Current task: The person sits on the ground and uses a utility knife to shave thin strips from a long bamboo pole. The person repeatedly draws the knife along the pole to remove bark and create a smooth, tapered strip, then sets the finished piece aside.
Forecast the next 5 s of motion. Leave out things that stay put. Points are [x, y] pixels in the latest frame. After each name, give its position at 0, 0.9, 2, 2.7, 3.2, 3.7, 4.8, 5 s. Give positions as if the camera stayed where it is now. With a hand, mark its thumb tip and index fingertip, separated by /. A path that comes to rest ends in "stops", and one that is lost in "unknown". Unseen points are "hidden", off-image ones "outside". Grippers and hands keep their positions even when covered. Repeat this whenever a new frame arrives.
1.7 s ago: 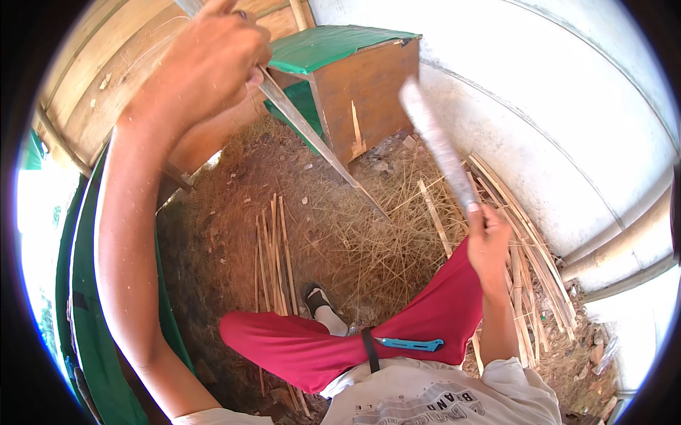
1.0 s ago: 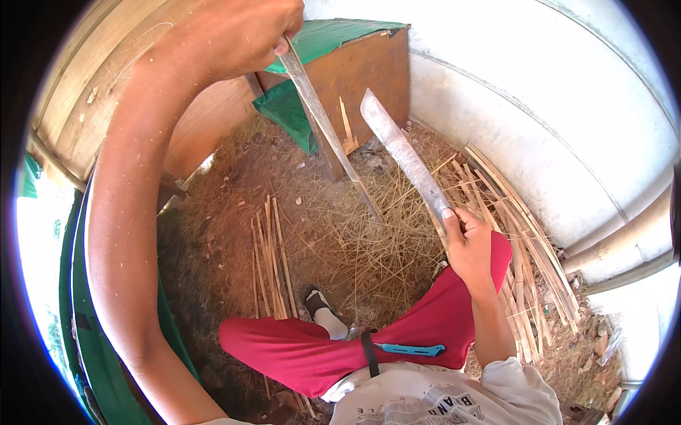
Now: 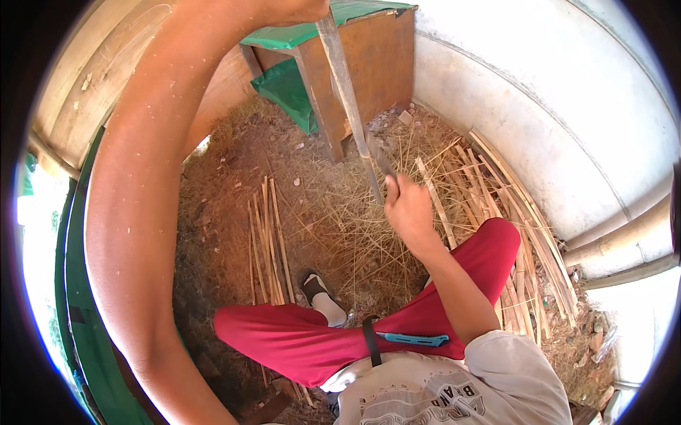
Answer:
long bamboo strip: [347, 93] [343, 94] [345, 98] [330, 114] [314, 107] [297, 105] [286, 77] [284, 78]
steel machete: [383, 161] [369, 113] [377, 164] [379, 198] [381, 204] [390, 225] [394, 221] [392, 217]
left hand: outside outside outside [256, 12]/[262, 9] [246, 18]/[254, 18] [242, 21]/[240, 25] [270, 12]/outside outside/[248, 7]
right hand: [391, 180]/[394, 188] [386, 157]/[388, 174] [391, 193]/[392, 205] [391, 225]/[396, 235] [393, 229]/[398, 236] [402, 244]/[408, 253] [403, 238]/[409, 249] [400, 237]/[405, 243]

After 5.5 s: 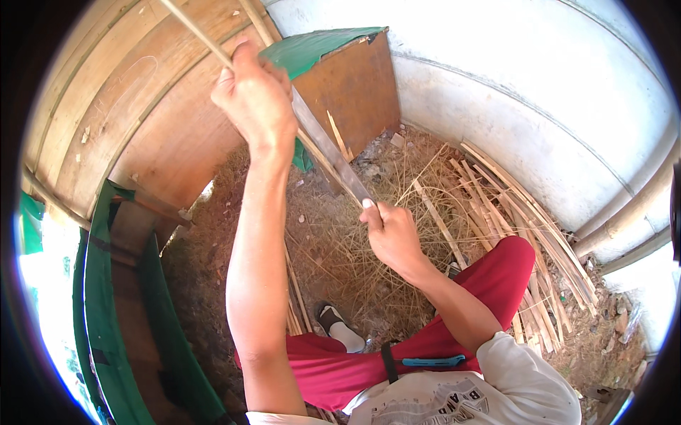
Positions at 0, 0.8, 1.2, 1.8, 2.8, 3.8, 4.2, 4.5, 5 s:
long bamboo strip: [301, 136] [282, 149] [283, 146] [295, 140] [285, 151] [267, 161] [275, 161] [267, 166] [269, 159]
steel machete: [335, 157] [334, 173] [345, 184] [350, 182] [341, 185] [382, 241] [396, 256] [370, 243] [388, 249]
left hand: [246, 41]/[250, 80] [227, 63]/[237, 94] [222, 65]/[233, 95] [225, 63]/[245, 80] [215, 77]/[232, 95] [191, 94]/[195, 118] [196, 92]/[195, 120] [189, 98]/[192, 124] [199, 89]/[196, 119]
right hand: [369, 202]/[370, 222] [364, 217]/[370, 233] [369, 226]/[373, 243] [362, 226]/[368, 235] [359, 223]/[365, 238] [389, 254]/[396, 266] [400, 269]/[406, 277] [385, 260]/[392, 269] [396, 263]/[402, 272]

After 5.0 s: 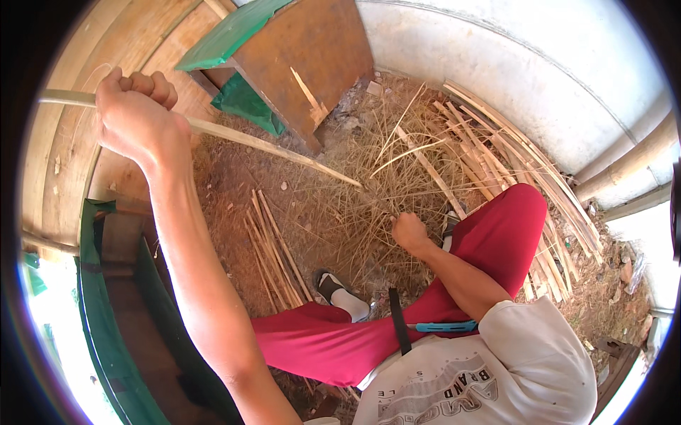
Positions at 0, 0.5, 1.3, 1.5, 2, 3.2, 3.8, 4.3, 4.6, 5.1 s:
long bamboo strip: [213, 130] [217, 134] [200, 224] [222, 224] [267, 201] [275, 204] [275, 201] [274, 203] [280, 193] [291, 167]
steel machete: [380, 205] [388, 208] [388, 201] [409, 191] [542, 204] hidden hidden hidden hidden hidden
blue utility knife: [446, 326] [446, 326] [446, 326] [446, 326] [446, 326] [446, 326] [427, 323] [428, 301] [411, 156] [406, 98]
left hand: [121, 76]/[120, 110] [126, 77]/[124, 115] [72, 307]/[93, 322] [119, 328]/[140, 334] [173, 298]/[183, 298] [180, 301]/[190, 300] [180, 299]/[190, 297] [180, 303]/[190, 302] [182, 296]/[191, 296] [196, 256]/[205, 249]
right hand: [391, 219]/[399, 228] [406, 231]/[412, 236] [406, 208]/[414, 208] [439, 203]/[453, 205] [557, 242]/[554, 260] [516, 321]/[524, 326] [441, 322]/[447, 310] [449, 300]/[444, 295] [401, 176]/[409, 185] [365, 102]/[371, 101]

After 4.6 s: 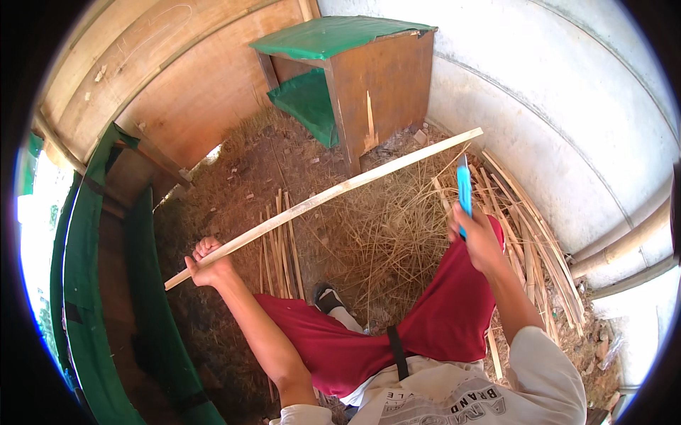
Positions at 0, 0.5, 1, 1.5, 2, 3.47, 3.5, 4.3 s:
long bamboo strip: [325, 197] [351, 176] [388, 159] [382, 164] [378, 164] [405, 179] [403, 181] [407, 173]
blue utility knife: [464, 195] [462, 152] [475, 156] [467, 159] [478, 158] [491, 154] stops
left hand: [185, 257]/[197, 261] [219, 224]/[227, 222] [339, 219]/[337, 176] [338, 217]/[341, 176] [306, 226]/[303, 189] [303, 231]/[308, 220] [303, 231]/[308, 220] [289, 234]/[255, 199]
right hand: [454, 209]/[456, 219] [430, 144]/[433, 145] [443, 146]/[453, 153] [442, 148]/[452, 156] [455, 146]/[456, 149] [473, 150]/[476, 153] [473, 149]/[476, 152] [471, 153]/[480, 158]

